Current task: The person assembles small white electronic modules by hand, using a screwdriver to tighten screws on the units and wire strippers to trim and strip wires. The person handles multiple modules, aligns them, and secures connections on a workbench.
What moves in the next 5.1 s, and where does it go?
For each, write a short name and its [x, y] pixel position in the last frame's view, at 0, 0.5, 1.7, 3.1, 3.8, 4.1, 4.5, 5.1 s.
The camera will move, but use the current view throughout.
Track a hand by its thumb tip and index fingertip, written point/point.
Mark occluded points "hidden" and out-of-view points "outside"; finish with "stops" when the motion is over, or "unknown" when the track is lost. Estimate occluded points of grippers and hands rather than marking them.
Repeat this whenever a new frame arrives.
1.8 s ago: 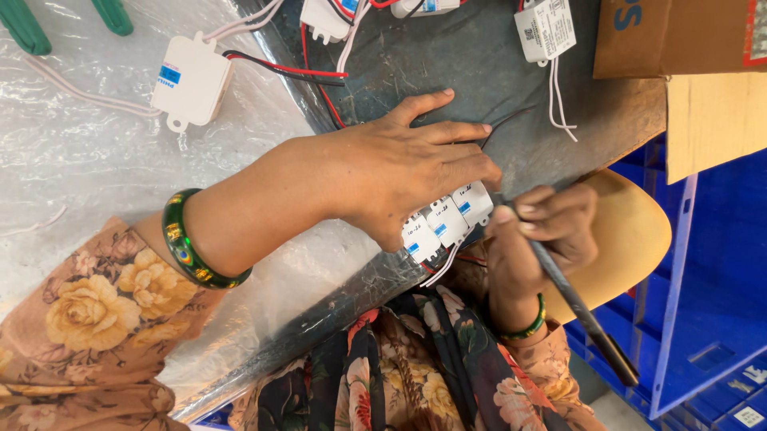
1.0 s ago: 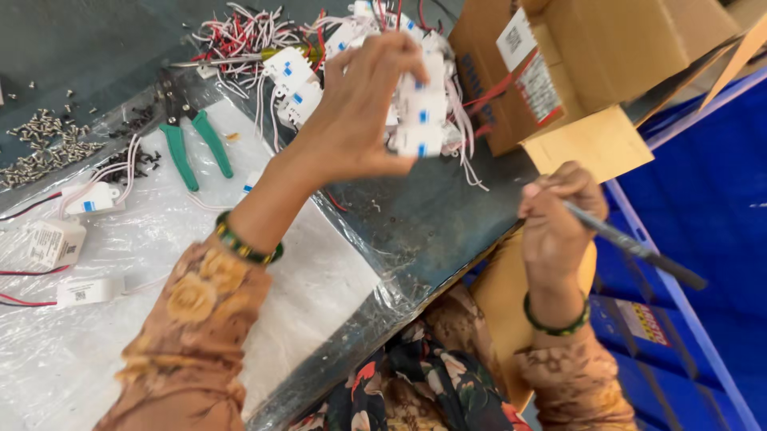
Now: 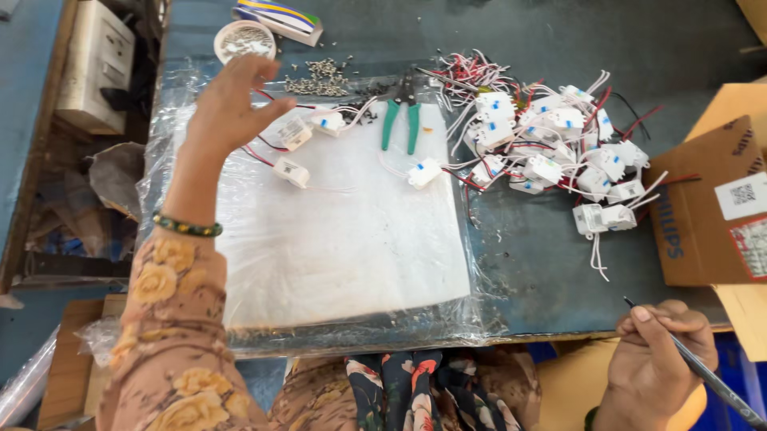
black marker pen: [698, 365] [683, 366] [659, 345] [667, 356] [665, 354] [667, 363] [661, 359] [615, 356]
white wired module: [295, 133] [298, 140] [409, 207] stops
white wired module: [423, 172] [423, 172] [423, 172] [407, 182] [457, 219] stops
white wired module: [327, 121] [327, 121] [327, 121] [327, 121] [388, 140] [412, 154] [422, 176] [438, 212]
left hand: [302, 104]/[282, 62] [310, 153]/[295, 130] [262, 177]/[279, 145] [410, 190]/[423, 178] [391, 158]/[394, 131] [422, 164]/[431, 146] [389, 248]/[447, 165] [411, 255]/[472, 203]
right hand: [639, 315]/[658, 332] [620, 300]/[635, 317] [610, 298]/[626, 318] [602, 294]/[617, 306] [598, 291]/[612, 305] [598, 293]/[612, 308] [593, 295]/[607, 309] [544, 301]/[561, 311]

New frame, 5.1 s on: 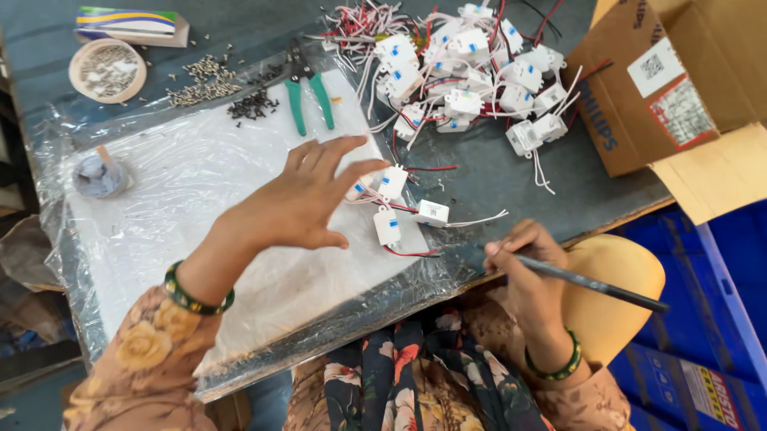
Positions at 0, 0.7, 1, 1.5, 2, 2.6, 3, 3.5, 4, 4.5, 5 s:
black marker pen: [575, 279] [594, 292] [574, 291] [561, 283] [561, 285] [532, 280] [554, 284] [563, 295] [570, 286] [540, 276] [495, 261]
white wired module: [433, 212] [448, 216] [497, 233] [509, 212] [514, 210] [509, 207] [513, 208] [515, 210] [505, 210] [517, 207] [500, 206]
white wired module: [387, 226] [387, 226] [387, 226] [387, 226] [503, 229] [501, 222] [504, 222] [501, 222] [501, 222] [509, 219] [492, 219]
white wired module: [392, 182] [392, 182] [392, 182] [392, 182] [392, 182] [407, 196] [468, 246] [481, 236] [481, 236] [491, 235] [478, 233]
white wired module: [356, 188] [356, 188] [356, 188] [356, 188] [356, 188] [356, 188] [356, 188] [371, 191] [433, 276] [464, 255] [462, 258]
left hand: [342, 245]/[381, 168] [419, 261]/[431, 239] [461, 262]/[484, 245] [459, 244]/[481, 226] [484, 229]/[495, 217] [419, 216]/[418, 175] [481, 265]/[460, 227] [400, 204]/[388, 168] [416, 283]/[441, 263] [453, 267]/[476, 231] [448, 271]/[481, 201]
right hand: [493, 245]/[512, 249] [602, 253]/[567, 214] [561, 230]/[556, 229] [534, 232]/[553, 228] [531, 232]/[552, 228] [498, 244]/[517, 229] [516, 235]/[535, 228] [522, 244]/[541, 237] [536, 233]/[551, 230] [503, 240]/[526, 223] [456, 276]/[502, 200]

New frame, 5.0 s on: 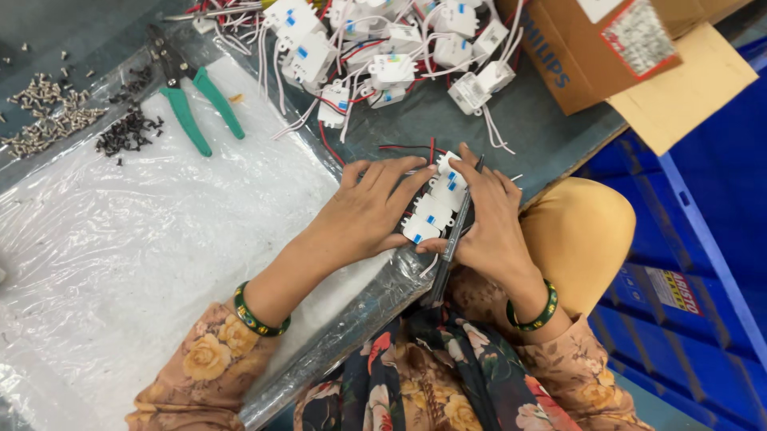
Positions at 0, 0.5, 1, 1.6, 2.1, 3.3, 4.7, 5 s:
black marker pen: [457, 231] [580, 252] [602, 264] [497, 293] [509, 281] [491, 289] [499, 288] [498, 287]
white wired module: [453, 171] [458, 173] [454, 184] [444, 190] stops
white wired module: [446, 192] [449, 194] [443, 205] [430, 210] stops
white wired module: [433, 212] [434, 214] [427, 223] [418, 229] [421, 230] stops
white wired module: [421, 230] [420, 234] [414, 243] [410, 248] [414, 251] stops
left hand: [408, 248]/[430, 169] [401, 271]/[448, 167] [396, 273]/[464, 167] [396, 278]/[455, 179] [412, 273]/[456, 181] stops
right hand: [418, 254]/[454, 159] [553, 209]/[548, 168] [553, 223]/[551, 218] [430, 264]/[440, 262] [425, 261]/[441, 262] [419, 259]/[438, 262] [427, 257]/[445, 259] [425, 258]/[444, 259]

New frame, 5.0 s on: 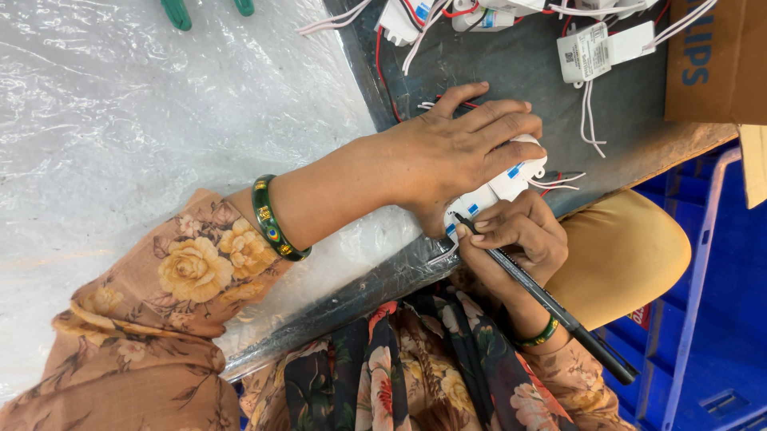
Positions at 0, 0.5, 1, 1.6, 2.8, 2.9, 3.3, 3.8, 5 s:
black marker pen: [544, 297] [549, 294] [544, 293] [550, 296] [569, 295] [572, 296] [572, 296] [557, 297] [558, 297]
white wired module: [526, 158] [526, 159] [526, 158] [528, 159] [524, 164] [523, 163] [523, 178] stops
white wired module: [507, 181] [507, 180] [507, 180] [508, 181] [505, 185] [504, 186] [503, 198] stops
white wired module: [478, 199] [478, 198] [478, 198] [479, 199] [476, 203] [475, 205] [475, 216] stops
white wired module: [458, 220] [457, 220] [457, 220] [458, 220] [456, 224] [455, 226] [454, 236] stops
left hand: [426, 235]/[536, 152] [430, 234]/[538, 151] [428, 233]/[536, 152] [430, 233]/[538, 151] [428, 233]/[535, 156] [426, 235]/[532, 158] [424, 243]/[536, 176] stops
right hand: [459, 228]/[487, 240] [464, 225]/[488, 239] [462, 224]/[487, 236] [465, 224]/[488, 238] [483, 219]/[509, 235] [485, 217]/[513, 236] [477, 230]/[503, 243] [469, 229]/[497, 243] [474, 226]/[496, 238]

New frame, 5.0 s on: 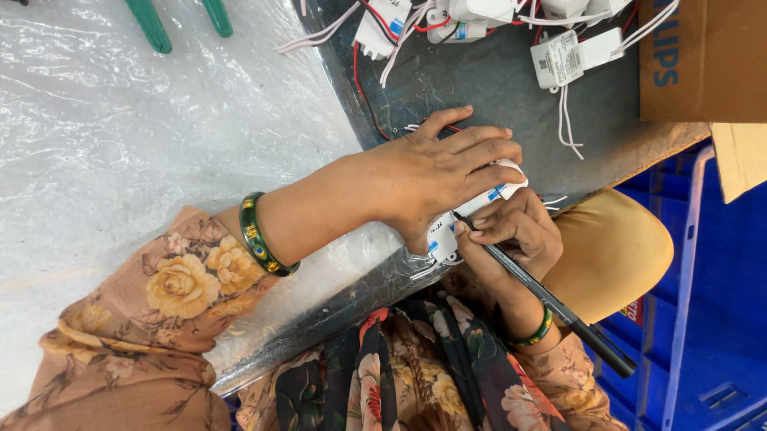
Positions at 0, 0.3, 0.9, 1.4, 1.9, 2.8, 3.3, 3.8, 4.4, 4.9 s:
black marker pen: [543, 293] [544, 293] [545, 292] [549, 288] [548, 289] [552, 289] [571, 286] [559, 280] stops
right hand: [459, 226]/[481, 238] [459, 226]/[482, 239] [460, 226]/[484, 239] [465, 223]/[486, 237] [463, 223]/[485, 237] [467, 219]/[488, 235] [485, 212]/[507, 228] [479, 213]/[502, 228] stops

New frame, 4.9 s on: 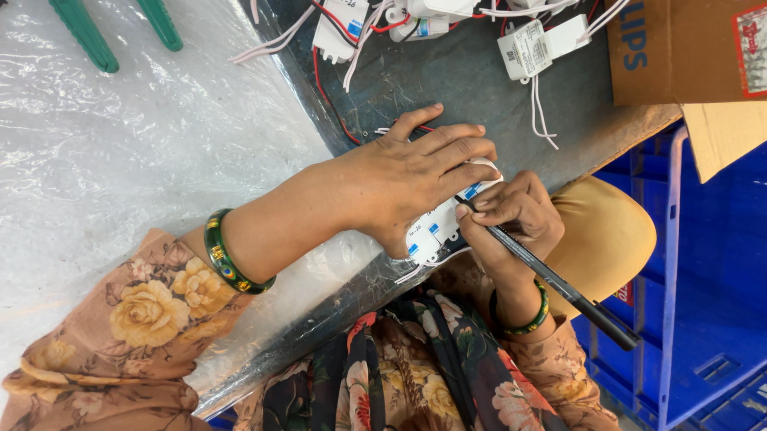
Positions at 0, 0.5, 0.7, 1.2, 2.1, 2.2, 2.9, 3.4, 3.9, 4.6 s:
black marker pen: [545, 272] [546, 272] [548, 272] [545, 274] [548, 268] [549, 271] [548, 269] [554, 270] [575, 264] [567, 261]
white wired module: [482, 175] [482, 175] [480, 176] [480, 176] [484, 180] [483, 180] [485, 180] [487, 181] [483, 192] [482, 189]
white wired module: [466, 194] [466, 193] [465, 194] [465, 194] [466, 195] [465, 195] [467, 195] [465, 199] [467, 211] [464, 212]
right hand: [462, 209]/[484, 221] [461, 209]/[483, 221] [462, 207]/[485, 220] [460, 211]/[482, 222] [463, 206]/[487, 217] [464, 207]/[487, 220] [466, 203]/[487, 216] [469, 204]/[493, 217] [483, 197]/[507, 210] [479, 194]/[503, 208]

